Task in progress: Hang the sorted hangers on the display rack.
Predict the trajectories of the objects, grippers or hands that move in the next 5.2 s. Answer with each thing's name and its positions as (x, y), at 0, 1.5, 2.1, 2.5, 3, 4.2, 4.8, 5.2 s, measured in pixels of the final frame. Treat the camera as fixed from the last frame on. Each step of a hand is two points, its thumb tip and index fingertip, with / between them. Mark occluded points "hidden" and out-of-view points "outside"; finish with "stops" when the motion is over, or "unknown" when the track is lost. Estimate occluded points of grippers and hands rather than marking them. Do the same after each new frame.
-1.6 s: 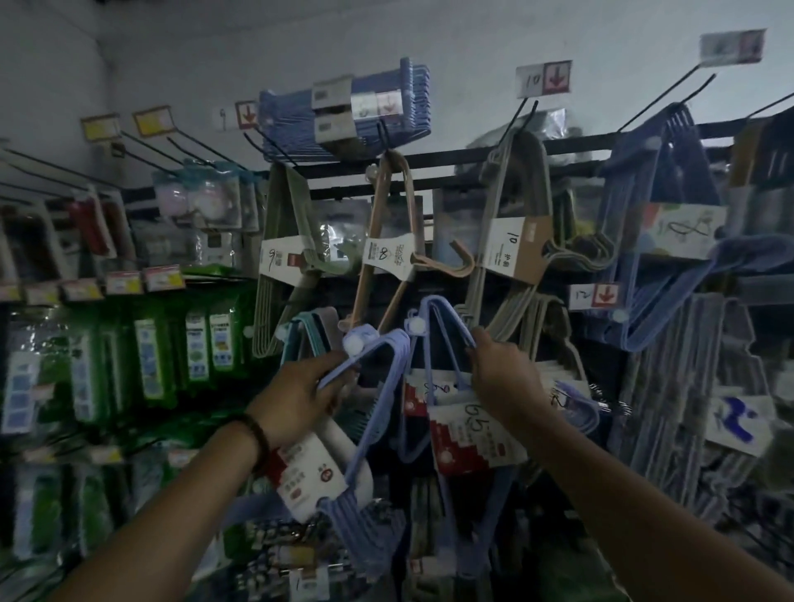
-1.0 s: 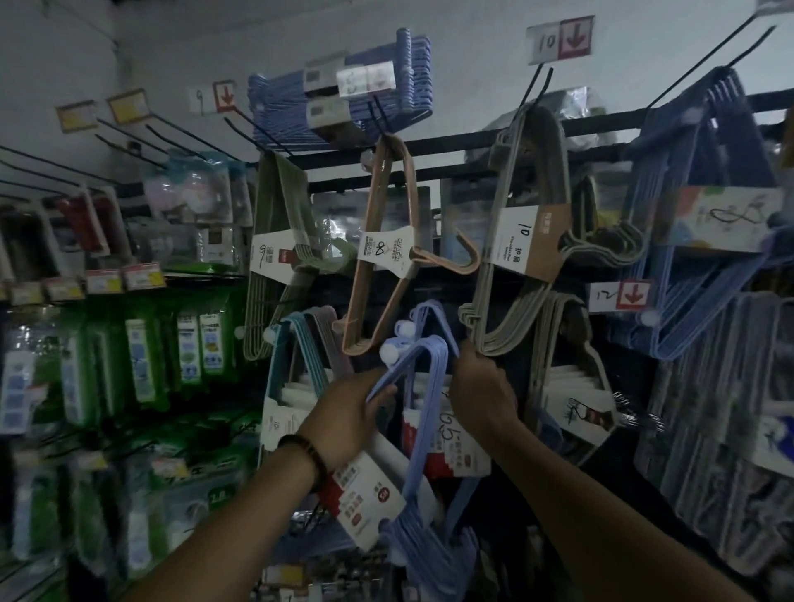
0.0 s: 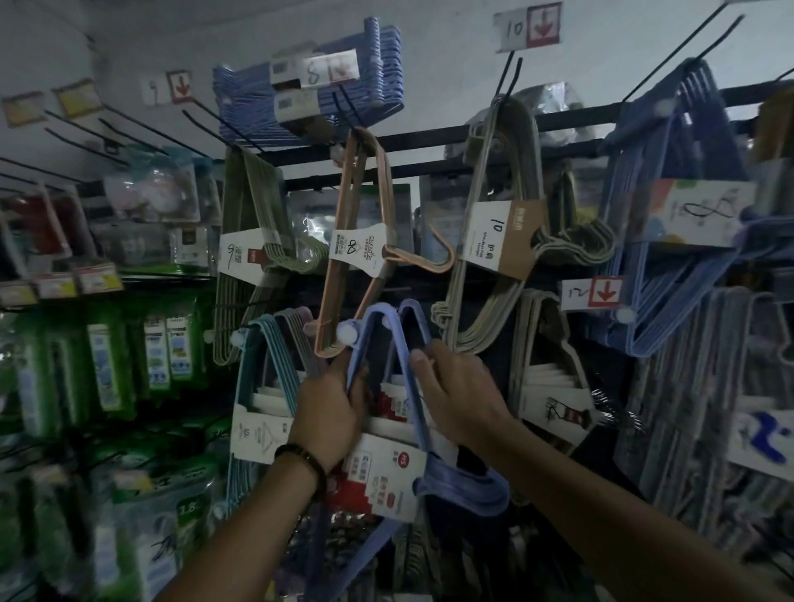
blue hanger bundle with red-white label: (381, 472) (417, 413) (410, 418) stops
left hand: (363, 365)/(367, 348) (425, 442)/(408, 386) outside unknown
right hand: (411, 350)/(422, 372) (431, 379)/(443, 359) outside unknown

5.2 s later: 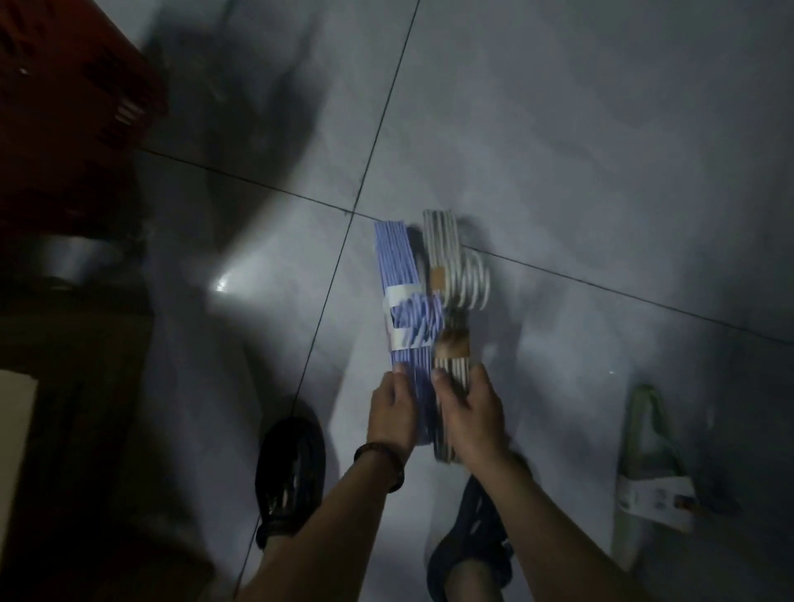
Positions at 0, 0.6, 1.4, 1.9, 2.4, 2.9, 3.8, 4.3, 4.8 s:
blue hanger bundle with red-white label: (407, 318) (420, 319) (506, 333) hidden hidden hidden hidden hidden hidden
grey hanger bundle with brown-white label: (449, 317) (454, 306) (506, 347) hidden hidden hidden hidden hidden hidden
left hand: (402, 361)/(418, 385) (423, 374)/(439, 376) (468, 315)/(499, 327) unknown
right hand: (432, 373)/(449, 374) (404, 374)/(469, 354) (564, 420)/(552, 400) unknown

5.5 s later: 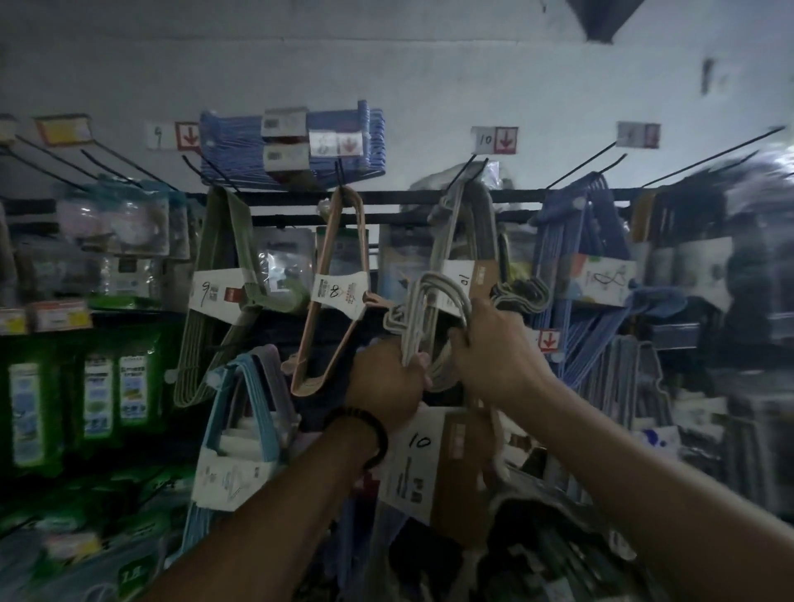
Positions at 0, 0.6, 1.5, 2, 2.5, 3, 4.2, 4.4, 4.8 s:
grey hanger bundle with brown-white label: (437, 462) (496, 301) (476, 272) (463, 296) (450, 278) stops
left hand: (424, 348)/(422, 354) (486, 241)/(478, 230) (473, 207)/(474, 199) (463, 237)/(461, 219) (464, 283)/(448, 265) outside unknown
right hand: (451, 329)/(462, 330) (504, 211)/(512, 207) (501, 173)/(507, 173) (480, 205)/(493, 217) (507, 234)/(520, 240) outside unknown

